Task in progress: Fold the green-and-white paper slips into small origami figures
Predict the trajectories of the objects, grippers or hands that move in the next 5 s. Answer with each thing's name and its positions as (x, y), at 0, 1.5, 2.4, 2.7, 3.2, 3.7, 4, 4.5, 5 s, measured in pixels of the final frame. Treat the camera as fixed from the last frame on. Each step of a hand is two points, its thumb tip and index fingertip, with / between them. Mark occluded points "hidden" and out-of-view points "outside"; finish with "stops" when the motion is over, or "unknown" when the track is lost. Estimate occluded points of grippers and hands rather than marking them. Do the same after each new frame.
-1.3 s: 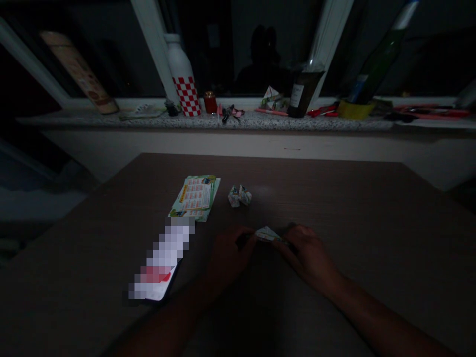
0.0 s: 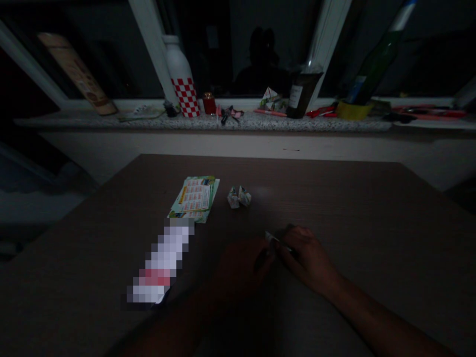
small folded green-and-white paper slip: (274, 241) (276, 258) (272, 249) (272, 246) (270, 251) (270, 258) (271, 264) (277, 262) (282, 264)
left hand: (272, 256)/(271, 254) (271, 254)/(271, 261) (268, 254)/(268, 256) (266, 249)/(261, 243) (269, 250)/(271, 252) (270, 259)/(272, 259) (270, 255)/(272, 262) (272, 264)/(274, 266) (271, 267)/(277, 269)
right hand: (278, 245)/(280, 253) (280, 268)/(273, 267) (284, 254)/(279, 252) (282, 248)/(279, 245) (278, 255)/(275, 247) (277, 258)/(273, 260) (279, 259)/(275, 262) (280, 262)/(279, 266) (282, 265)/(282, 271)

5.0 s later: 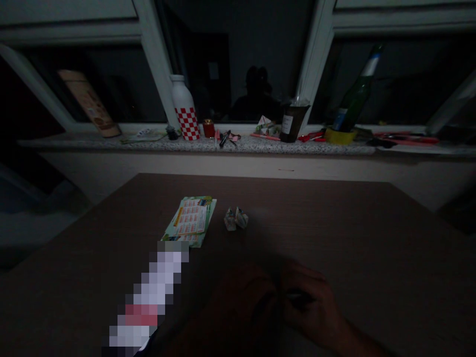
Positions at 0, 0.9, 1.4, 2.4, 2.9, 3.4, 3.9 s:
small folded green-and-white paper slip: (283, 296) (273, 278) (273, 282) (273, 292) (275, 300) (281, 286) (275, 281)
left hand: (270, 300)/(277, 302) (261, 280)/(261, 275) (260, 281)/(262, 275) (266, 284)/(266, 290) (265, 290)/(265, 293) (264, 290)/(263, 293) (267, 274)/(268, 276)
right hand: (282, 298)/(283, 304) (280, 279)/(277, 284) (279, 279)/(276, 286) (276, 288)/(273, 296) (275, 289)/(271, 299) (286, 271)/(283, 278) (282, 274)/(283, 278)

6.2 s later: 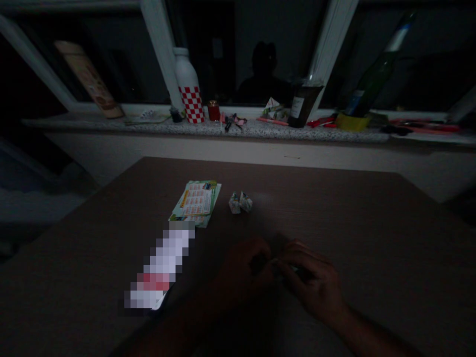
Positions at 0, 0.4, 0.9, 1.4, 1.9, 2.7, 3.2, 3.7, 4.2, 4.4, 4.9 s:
small folded green-and-white paper slip: (277, 266) (278, 259) (285, 267) (271, 254) (270, 258) (269, 264) (268, 267) (268, 268) (268, 270) stops
left hand: (272, 266)/(270, 266) (265, 260)/(263, 261) (270, 267)/(279, 267) (271, 259)/(266, 262) (270, 252)/(270, 261) (268, 256)/(272, 259) (268, 254)/(271, 258) (270, 255)/(271, 261) (270, 258)/(271, 260) stops
right hand: (279, 266)/(275, 266) (287, 250)/(283, 253) (279, 250)/(275, 244) (279, 256)/(277, 251) (275, 257)/(272, 256) (273, 260)/(272, 261) (271, 264)/(269, 266) (272, 264)/(268, 269) stops

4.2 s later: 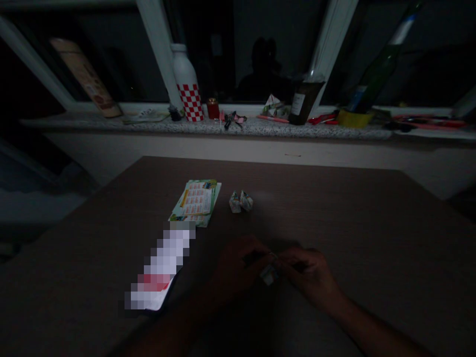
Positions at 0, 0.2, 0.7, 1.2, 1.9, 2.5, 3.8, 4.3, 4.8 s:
small folded green-and-white paper slip: (269, 270) (268, 273) (267, 272) (272, 272) (277, 259) (278, 259) (277, 257) (274, 262) (274, 256)
left hand: (271, 257)/(272, 260) (269, 260)/(271, 260) (268, 258)/(269, 262) (268, 255)/(267, 262) (264, 254)/(262, 259) (266, 253)/(264, 258) (278, 258)/(274, 256) (269, 254)/(266, 240) (273, 264)/(269, 249)
right hand: (273, 262)/(270, 267) (272, 264)/(268, 267) (272, 265)/(267, 269) (275, 259)/(270, 264) (283, 248)/(279, 249) (286, 247)/(282, 248) (286, 251)/(295, 254) (291, 259)/(282, 249) (290, 259)/(283, 253)

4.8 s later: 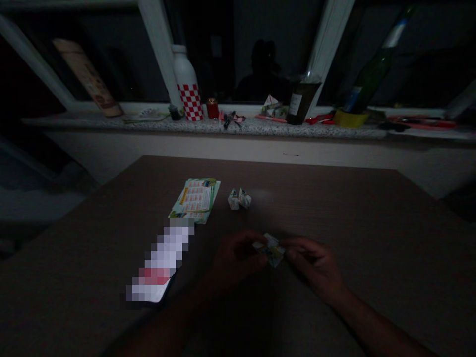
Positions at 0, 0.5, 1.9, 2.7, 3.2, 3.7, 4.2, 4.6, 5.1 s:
small folded green-and-white paper slip: (271, 250) (274, 253) (279, 255) (278, 259) (274, 266) (277, 266) (275, 263) (278, 266) (292, 278)
left hand: (270, 257)/(266, 243) (270, 263)/(275, 252) (270, 247)/(270, 253) (270, 251)/(262, 250) (268, 247)/(271, 256) (270, 249)/(272, 258) (268, 247)/(269, 256) (269, 248)/(269, 259) (277, 266)/(272, 278)
right hand: (286, 252)/(279, 247) (287, 254)/(281, 251) (286, 248)/(289, 258) (285, 250)/(294, 262) (279, 258)/(283, 251) (274, 263)/(281, 277) (278, 259)/(276, 274) (283, 255)/(283, 275) (291, 251)/(292, 270)

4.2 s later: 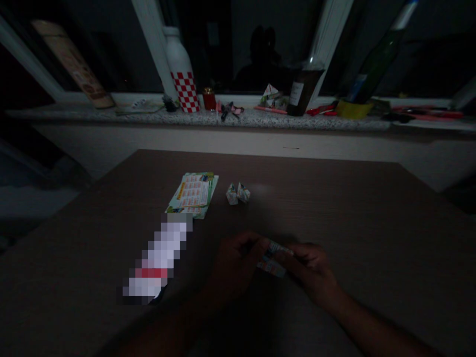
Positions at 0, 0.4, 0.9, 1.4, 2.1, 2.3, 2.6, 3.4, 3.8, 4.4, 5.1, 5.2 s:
small folded green-and-white paper slip: (274, 259) (277, 262) (291, 274) (288, 258) (289, 257) (289, 256) (290, 259) (279, 233) (277, 238) (276, 245) stops
left hand: (267, 242)/(268, 251) (268, 243)/(268, 254) (276, 261)/(271, 273) (271, 251)/(269, 265) (271, 249)/(266, 264) (271, 249)/(267, 262) (271, 249)/(267, 263) (264, 238)/(263, 253) (270, 248)/(260, 226) (268, 253)/(269, 242) (269, 249)/(268, 257) (269, 249)/(268, 257)
right hand: (277, 255)/(275, 269) (283, 251)/(283, 270) (291, 246)/(291, 265) (283, 257)/(281, 274) (286, 266)/(289, 283) (282, 262)/(281, 278) (281, 261)/(288, 283) (282, 249)/(278, 252) (292, 243)/(284, 238) (287, 253)/(282, 248) (286, 245)/(288, 253) (286, 245)/(288, 254)

